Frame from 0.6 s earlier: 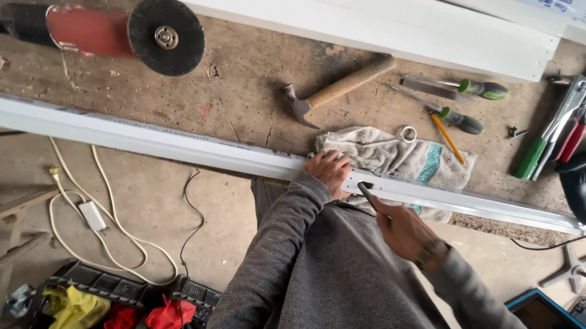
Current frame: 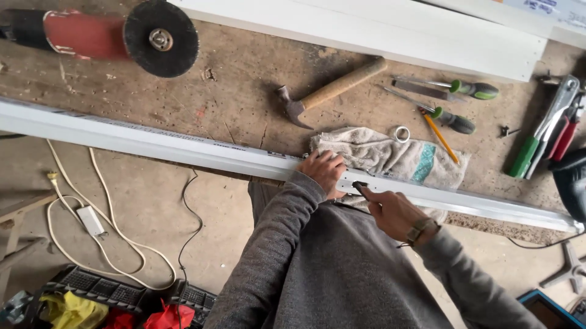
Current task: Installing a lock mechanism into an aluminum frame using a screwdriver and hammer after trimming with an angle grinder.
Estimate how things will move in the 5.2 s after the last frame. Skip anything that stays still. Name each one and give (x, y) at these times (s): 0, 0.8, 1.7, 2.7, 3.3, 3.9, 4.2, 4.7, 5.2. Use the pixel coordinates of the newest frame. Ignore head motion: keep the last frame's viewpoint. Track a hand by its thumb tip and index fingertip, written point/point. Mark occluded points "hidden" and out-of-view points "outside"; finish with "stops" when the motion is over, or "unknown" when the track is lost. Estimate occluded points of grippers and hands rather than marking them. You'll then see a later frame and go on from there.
thin metal hand file: (363, 191) (366, 192) (372, 195) (362, 188) (401, 199) (368, 196) (369, 194) (371, 194) (362, 188)
left hand: (342, 191)/(340, 170) (340, 191)/(339, 170) (343, 190)/(341, 169) (344, 191)/(340, 169) (356, 186)/(340, 170) (346, 190)/(342, 168) stops
right hand: (371, 200)/(360, 186) (375, 210)/(363, 192) (384, 207)/(369, 196) (371, 201)/(362, 192) (415, 229)/(409, 199) (384, 216)/(371, 198) (387, 210)/(371, 194) (387, 209)/(372, 198) (373, 203)/(364, 192)

